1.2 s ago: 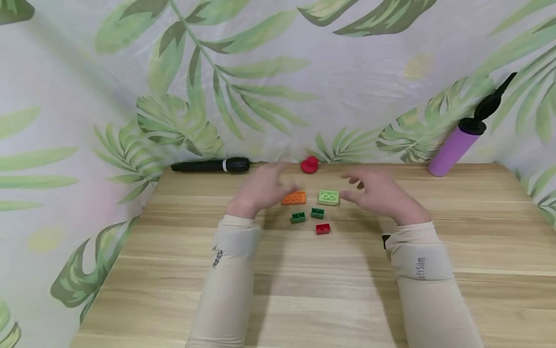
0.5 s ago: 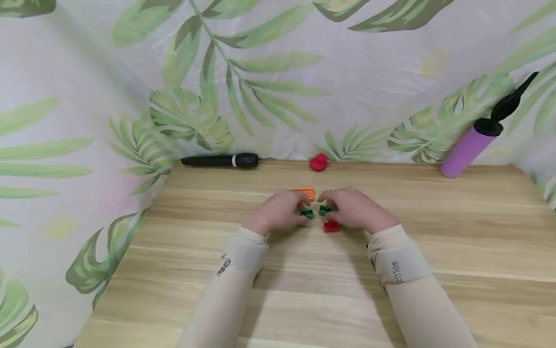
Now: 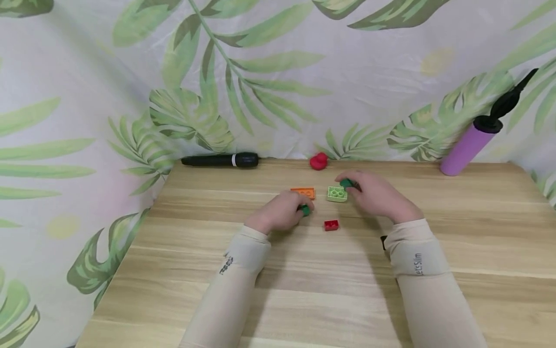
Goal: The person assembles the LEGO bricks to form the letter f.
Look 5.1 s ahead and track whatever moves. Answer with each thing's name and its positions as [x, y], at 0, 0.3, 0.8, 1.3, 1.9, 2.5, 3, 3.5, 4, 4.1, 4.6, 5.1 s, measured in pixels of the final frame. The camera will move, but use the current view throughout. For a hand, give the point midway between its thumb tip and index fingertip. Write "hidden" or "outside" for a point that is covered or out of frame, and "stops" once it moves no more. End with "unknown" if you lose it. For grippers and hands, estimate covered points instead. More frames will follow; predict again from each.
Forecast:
dark green small LEGO brick: [305, 210] [301, 209] [307, 209] [308, 208] [316, 211] [308, 214] [316, 214] [316, 214] [315, 212] [318, 211] [316, 214] [321, 211]
dark green small LEGO brick: [347, 183] [350, 183] [360, 171] [360, 168] [354, 173] [339, 178] [333, 185] [331, 189] [330, 192] stops
left hand: [297, 211] [294, 211] [300, 209] [299, 209] [307, 214] [298, 217] [305, 214] [304, 212] [306, 215] [307, 213] [308, 215] [310, 210]
right hand: [330, 186] [336, 185] [341, 174] [344, 165] [338, 174] [324, 179] [319, 187] [319, 191] [319, 194] stops

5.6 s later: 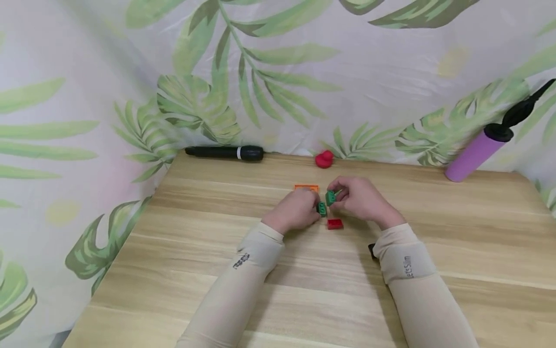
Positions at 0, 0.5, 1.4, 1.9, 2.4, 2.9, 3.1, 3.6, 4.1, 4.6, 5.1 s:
dark green small LEGO brick: [331, 197] [323, 205] [322, 209] [319, 211] [322, 208] [322, 208] [322, 207] [322, 212] stops
orange LEGO plate: [307, 189] [307, 189] [307, 189] [311, 193] [334, 190] [338, 191] [340, 190] [334, 192] [327, 198] [326, 204] [326, 205]
left hand: [308, 212] [305, 214] [307, 217] [306, 217] [308, 215] [307, 215] [308, 215] [305, 196] [302, 200] [302, 205] [302, 206]
right hand: [319, 200] [313, 208] [315, 199] [304, 196] [323, 182] [321, 194] [324, 193] [318, 194] [315, 201] [317, 208] [318, 209]

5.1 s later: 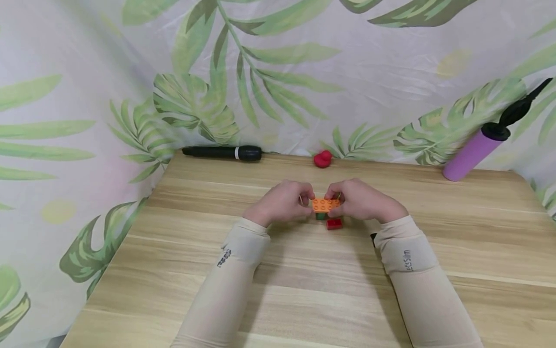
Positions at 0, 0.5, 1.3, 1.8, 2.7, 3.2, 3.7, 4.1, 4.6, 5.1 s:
red small LEGO brick: [334, 223] [334, 223] [331, 229] [347, 180] [339, 179] [325, 193] [321, 196] stops
right hand: [318, 208] [321, 204] [321, 227] [330, 185] [324, 183] [312, 197] [308, 201] stops

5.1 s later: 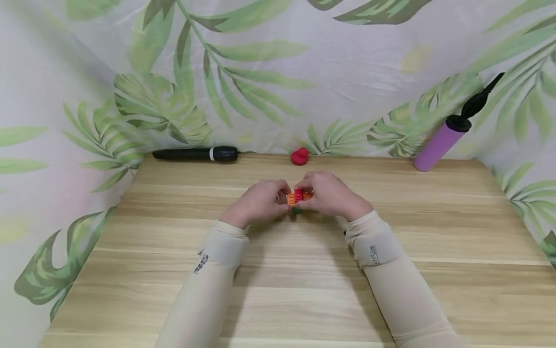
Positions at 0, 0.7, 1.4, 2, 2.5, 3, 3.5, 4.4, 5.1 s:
light green LEGO brick: [314, 190] [314, 190] [321, 171] [330, 164] [331, 162] [323, 170] [312, 182] [305, 192] [304, 192]
right hand: [285, 199] [310, 185] [305, 171] [318, 164] [321, 163] [311, 170] [297, 186] [290, 197] [291, 196]

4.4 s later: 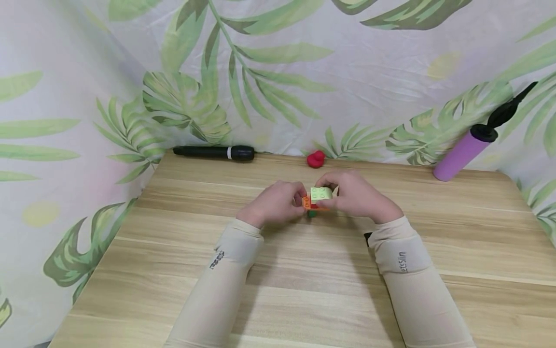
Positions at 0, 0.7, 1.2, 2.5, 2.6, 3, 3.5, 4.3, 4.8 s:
dark green small LEGO brick: [312, 215] [313, 214] [321, 214] [327, 216] [327, 216] [312, 221] [311, 222] [313, 219] [316, 218]
dark green small LEGO brick: hidden hidden [318, 207] [322, 211] [322, 211] [313, 216] [312, 217] [313, 215] [316, 214]
light green LEGO brick: [321, 194] [321, 195] [319, 185] [315, 190] [315, 190] [315, 190] [314, 192] [327, 185] [324, 192]
right hand: [305, 199] [307, 198] [310, 191] [313, 201] [313, 201] [314, 194] [301, 192] [317, 175] [311, 191]

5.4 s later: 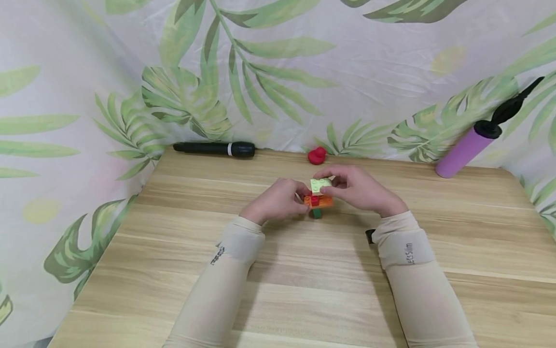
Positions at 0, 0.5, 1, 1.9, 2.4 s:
red small LEGO brick: [314, 200] [315, 202] [315, 204] [318, 199] [318, 189]

